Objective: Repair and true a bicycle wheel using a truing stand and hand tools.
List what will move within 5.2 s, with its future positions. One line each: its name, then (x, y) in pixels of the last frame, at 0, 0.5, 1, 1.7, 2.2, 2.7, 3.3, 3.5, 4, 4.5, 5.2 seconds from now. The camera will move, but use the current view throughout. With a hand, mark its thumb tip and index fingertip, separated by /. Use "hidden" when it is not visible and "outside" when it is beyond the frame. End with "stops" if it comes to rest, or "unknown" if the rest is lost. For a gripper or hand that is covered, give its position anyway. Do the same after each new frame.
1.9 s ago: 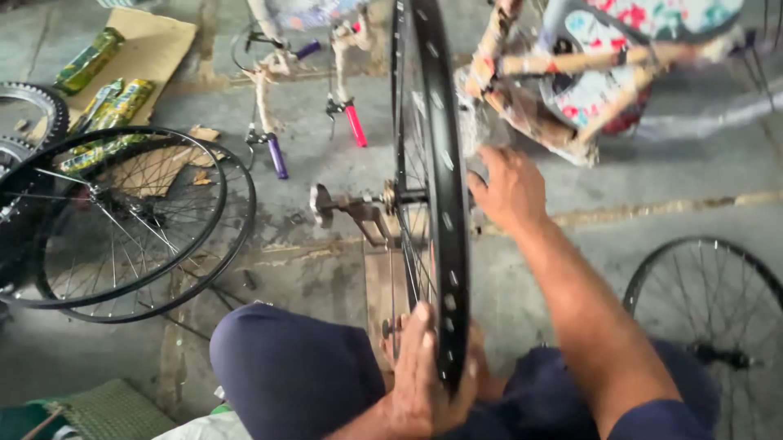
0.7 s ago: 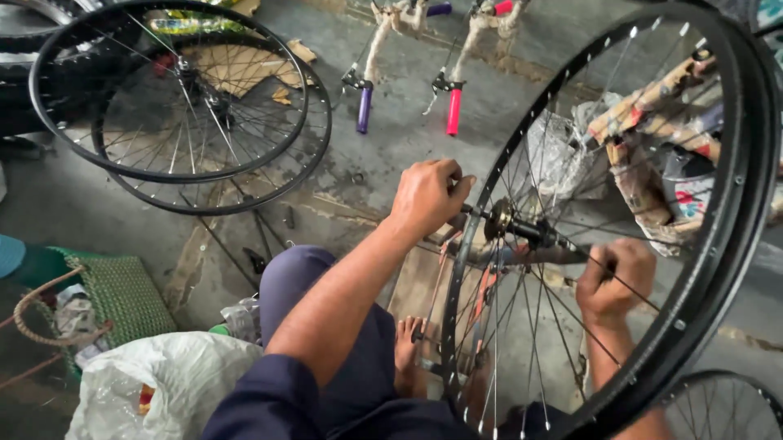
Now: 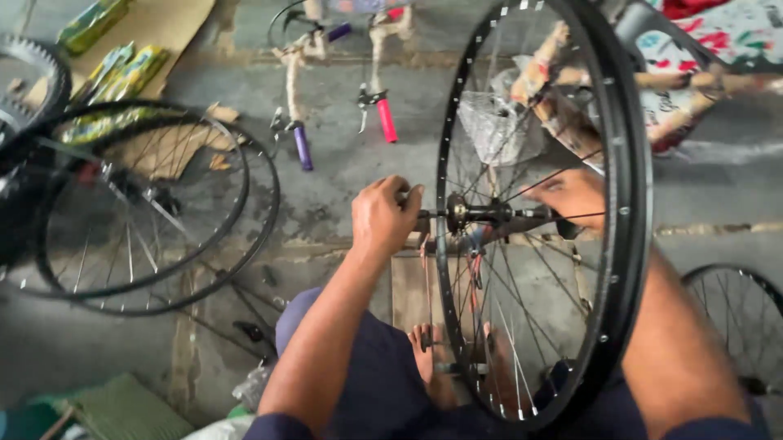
black spoked bicycle wheel: (526, 214) (526, 214) (526, 214) (526, 214) (526, 214) (526, 214) (526, 214) (526, 214) (512, 211) (489, 208) (482, 209)
round metal truing stand screw knob: (565, 222) (555, 220) (556, 225) (556, 231) hidden hidden hidden (579, 212) (554, 211) (557, 216) (563, 213)
left hand: (422, 190)/(406, 193) (419, 189)/(406, 194) (413, 186)/(401, 188) (415, 191)/(405, 192) (418, 183)/(407, 181) (387, 181)/(382, 177) (415, 181)/(405, 179) (426, 177)/(414, 178) (506, 174)/(475, 126) (477, 164)/(464, 126) (482, 164)/(462, 127)
right hand: (527, 194)/(534, 193) (523, 190)/(539, 194) (522, 195)/(546, 179) (539, 197)/(540, 186) (525, 184)/(547, 174) (529, 218)/(556, 191) (519, 189)/(530, 189) (541, 239)/(575, 204) (564, 204)/(542, 197) (578, 218)/(556, 191) (665, 192)/(587, 167)

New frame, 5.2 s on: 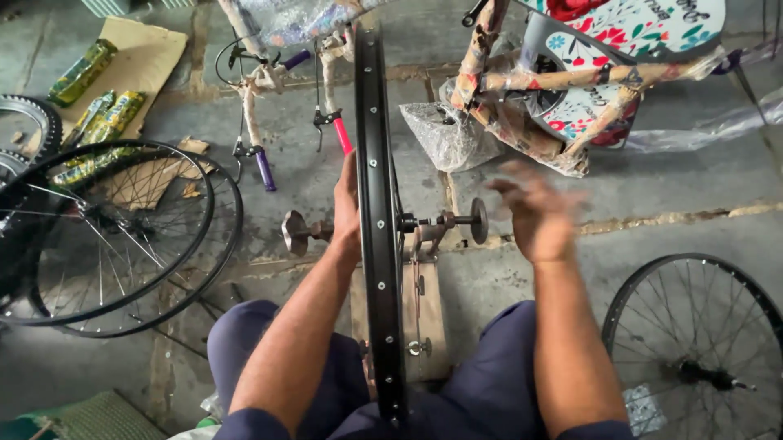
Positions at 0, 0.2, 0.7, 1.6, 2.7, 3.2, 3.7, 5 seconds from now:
black spoked bicycle wheel: (382, 224) (383, 223) (380, 211) (664, 249) hidden hidden hidden (569, 273)
black spoked bicycle wheel: (76, 214) (76, 214) (76, 214) hidden (40, 231) outside outside (367, 231)
round metal truing stand screw knob: (478, 220) (479, 216) (488, 210) hidden hidden hidden hidden (422, 231)
left hand: (390, 181)/(375, 148) (375, 174)/(368, 147) (388, 164)/(378, 124) (328, 240)/(332, 231) (78, 327)/(78, 347) outside outside (277, 248)/(266, 227)
right hand: (565, 189)/(500, 172) (536, 190)/(506, 174) (521, 203)/(514, 188) (669, 285)/(709, 270) unknown

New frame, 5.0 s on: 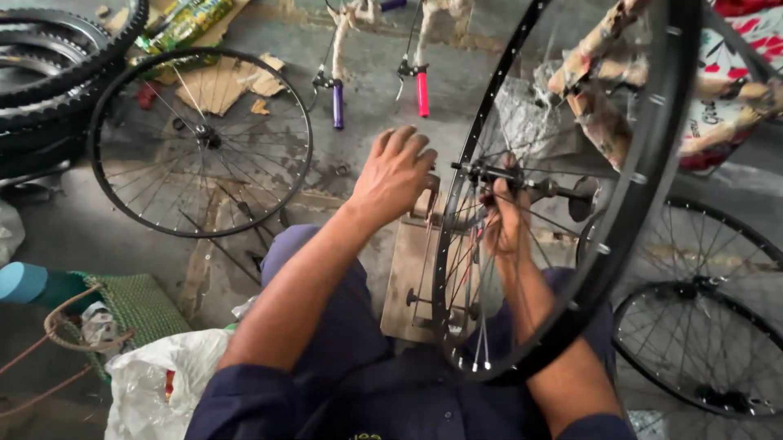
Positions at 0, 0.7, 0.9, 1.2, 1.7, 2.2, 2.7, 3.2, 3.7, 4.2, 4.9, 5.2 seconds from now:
black spoked bicycle wheel: (538, 183) (492, 188) (492, 184) (490, 182) (486, 184) (491, 188) (506, 188) (501, 189) (499, 190) (501, 190) (495, 187) (494, 187)
round metal truing stand screw knob: (584, 198) (584, 198) (584, 198) (584, 198) (584, 198) (584, 198) (584, 198) (579, 201) (575, 204) (571, 204) (568, 198) (563, 198)
left hand: (433, 178)/(431, 154) (437, 178)/(436, 163) (436, 176)/(433, 170) (435, 176)/(431, 168) (435, 180)/(434, 161) (430, 186)/(431, 166) (486, 176)/(471, 136) (480, 179)/(469, 159) (475, 178)/(464, 158) stops
right hand: (500, 182)/(505, 161) (475, 188)/(484, 172) (474, 187)/(484, 171) (475, 185)/(483, 169) (473, 186)/(483, 170) (474, 188)/(483, 172) (476, 193)/(475, 180) (530, 223)/(540, 200) (648, 200)/(602, 173) (648, 205)/(596, 180) (637, 198)/(584, 182) (649, 197)/(587, 178)

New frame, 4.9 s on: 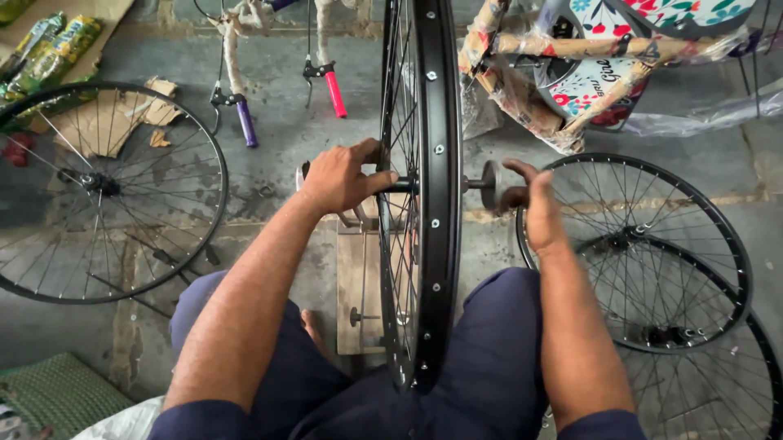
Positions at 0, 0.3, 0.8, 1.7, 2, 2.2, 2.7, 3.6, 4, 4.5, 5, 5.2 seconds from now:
black spoked bicycle wheel: (420, 185) (418, 185) (416, 184) (410, 185) (416, 188) (427, 197) (412, 184) (401, 189) (418, 178) (426, 174) stops
round metal truing stand screw knob: (492, 185) (487, 185) (482, 183) (474, 181) hidden hidden hidden hidden hidden hidden hidden hidden
left hand: (394, 177)/(377, 158) (392, 176)/(377, 157) (391, 174)/(377, 155) (390, 172)/(372, 153) (374, 153)/(353, 131) (369, 161)/(348, 158) (345, 150)/(323, 140) (365, 154)/(351, 171) (363, 146)/(338, 141) (365, 154)/(336, 138) (360, 146)/(333, 128) (366, 140)/(340, 135)
right hand: (558, 172)/(509, 160) (567, 170)/(510, 157) (556, 165)/(508, 163) (525, 166)/(498, 170) (462, 201)/(474, 155) (494, 107)/(511, 89) (469, 136)/(477, 122) (442, 166)/(458, 165) (446, 161)/(466, 164) (444, 153)/(465, 155) (450, 152)/(469, 154) (451, 159)/(470, 149)

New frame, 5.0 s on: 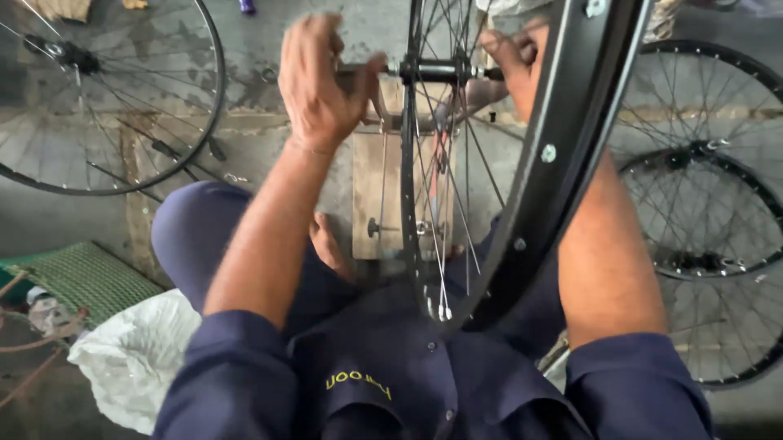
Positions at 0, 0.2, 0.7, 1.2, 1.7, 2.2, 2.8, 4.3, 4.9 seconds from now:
black spoked bicycle wheel: (477, 79) (472, 81) (469, 92) (469, 92) (469, 92) (434, 108) (437, 108) (446, 108) (451, 111)
left hand: (371, 36)/(333, 6) (378, 27)/(344, 19) (368, 45)/(347, 39) (356, 44)/(336, 56) (375, 100)/(358, 71) (382, 101)/(367, 68) (387, 105)/(369, 72) (390, 107)/(382, 93) (390, 105)/(384, 70)
right hand: (488, 49)/(512, 52) (490, 59)/(517, 46) (516, 25)/(531, 41) (538, 23)/(517, 35) (483, 68)/(496, 58) (461, 108)/(475, 79) (462, 117)/(475, 71) (464, 118)/(475, 82) (468, 120)/(474, 80)

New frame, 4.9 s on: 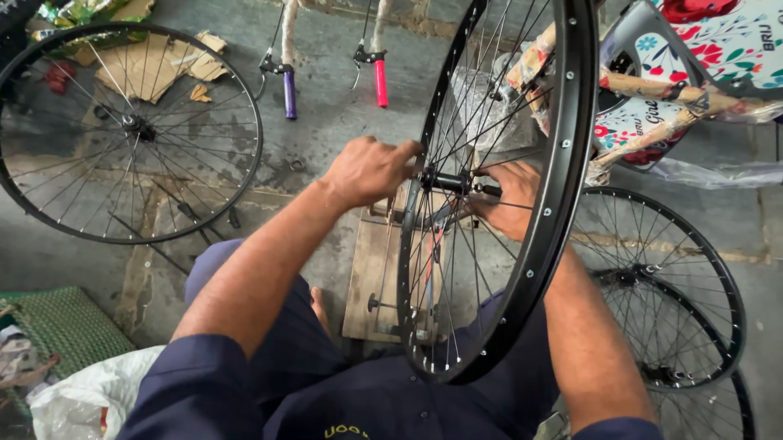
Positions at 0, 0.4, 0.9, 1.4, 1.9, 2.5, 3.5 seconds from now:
left hand: (414, 182)/(413, 156) (416, 182)/(406, 175) (408, 210)/(409, 172) (407, 213)/(405, 168) (423, 177)/(420, 165) (414, 174)/(420, 159) (437, 299)/(424, 262)
right hand: (472, 202)/(480, 173) (473, 201)/(481, 175) (471, 201)/(489, 184) (475, 202)/(482, 174) (479, 188)/(480, 173) stops

